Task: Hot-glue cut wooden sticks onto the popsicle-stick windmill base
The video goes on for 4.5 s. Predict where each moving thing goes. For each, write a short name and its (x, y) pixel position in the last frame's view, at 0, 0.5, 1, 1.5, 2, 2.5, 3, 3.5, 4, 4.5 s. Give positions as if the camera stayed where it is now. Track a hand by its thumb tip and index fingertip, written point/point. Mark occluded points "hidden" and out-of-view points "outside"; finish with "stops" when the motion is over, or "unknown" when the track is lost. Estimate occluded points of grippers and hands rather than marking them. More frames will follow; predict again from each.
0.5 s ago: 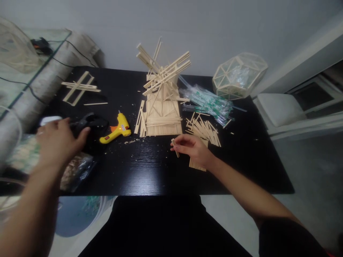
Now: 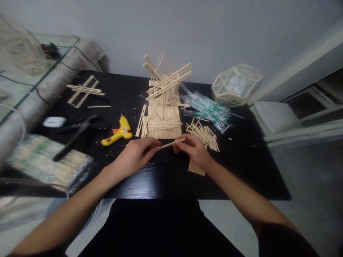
pair of cut wooden sticks: (172, 143) (168, 139) (169, 140) (169, 141) (168, 140) (169, 145) (168, 148) (168, 149) (168, 151) (166, 152)
left hand: (159, 149)/(160, 148) (157, 144)/(155, 143) (156, 145)/(155, 143) (157, 145)/(156, 146) (157, 144)/(155, 142) (157, 145)/(156, 143) (159, 148)/(160, 145) (160, 146)/(160, 147) (151, 140)/(150, 137) (117, 138)/(114, 126)
right hand: (176, 143)/(176, 142) (179, 136)/(178, 137) (178, 139)/(178, 137) (176, 142)/(178, 140) (177, 139)/(179, 138) (173, 147)/(173, 145) (169, 152)/(168, 153) (168, 154)/(167, 153) (168, 153)/(168, 153) (169, 151)/(164, 151)

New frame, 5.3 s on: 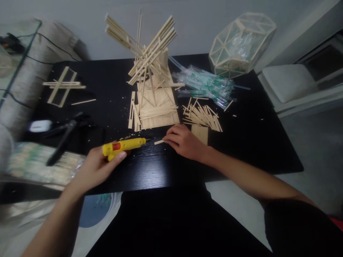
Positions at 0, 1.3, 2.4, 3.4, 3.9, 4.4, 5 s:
yellow hot glue gun: (122, 146) (131, 146) (139, 143) (99, 130) (108, 130) (109, 128) (104, 132)
left hand: (125, 153)/(124, 152) (134, 152)/(128, 157) (143, 149)/(133, 156) (103, 137)/(98, 136) (108, 137)/(101, 129) (116, 135)/(113, 127) (152, 138)/(152, 142)

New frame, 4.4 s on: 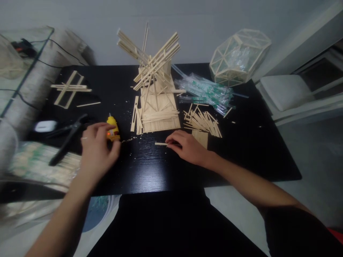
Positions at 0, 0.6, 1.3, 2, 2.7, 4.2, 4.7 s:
left hand: (119, 137)/(116, 129) (154, 142)/(153, 146) (153, 139)/(152, 145) (151, 145)/(155, 141) (153, 145)/(156, 141) (150, 144)/(157, 135) (153, 146)/(161, 135)

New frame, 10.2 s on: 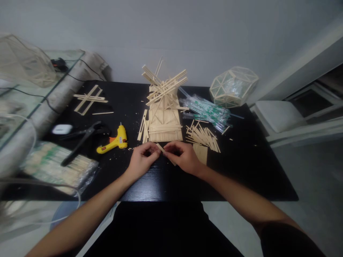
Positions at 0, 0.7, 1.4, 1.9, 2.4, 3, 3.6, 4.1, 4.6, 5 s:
pair of cut wooden sticks: (166, 154) (168, 156) (178, 145) (170, 149) (142, 125) (144, 128) stops
left hand: (160, 151)/(158, 153) (154, 150)/(154, 153) (159, 149)/(158, 154) (167, 159)/(164, 166) (145, 138)/(142, 145) (130, 144)/(129, 148) (141, 159)/(139, 145) (147, 161)/(147, 146) (154, 162)/(154, 146) (154, 160)/(155, 147)
right hand: (162, 154)/(163, 150) (164, 154)/(165, 148) (176, 139)/(175, 133) (170, 147)/(170, 139) (169, 144)/(171, 139) (169, 149)/(166, 147) (160, 156)/(154, 149) (159, 156)/(153, 150) (162, 157)/(156, 149) (158, 156)/(150, 148)

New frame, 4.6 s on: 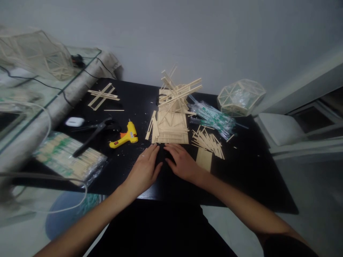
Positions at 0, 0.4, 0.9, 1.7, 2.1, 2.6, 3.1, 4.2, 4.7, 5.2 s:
left hand: (160, 162)/(161, 147) (160, 160)/(162, 148) (152, 159)/(155, 150) (158, 157)/(156, 142) (155, 159)/(154, 145) (154, 162)/(153, 144) (152, 162)/(151, 145) (137, 163)/(138, 159) stops
right hand: (167, 158)/(162, 150) (164, 156)/(157, 148) (164, 153)/(159, 147) (163, 151)/(160, 142) (162, 152)/(155, 145) (163, 153)/(154, 145) (164, 158)/(156, 148) (152, 152)/(151, 151) (152, 151)/(150, 151) (155, 147)/(152, 147)

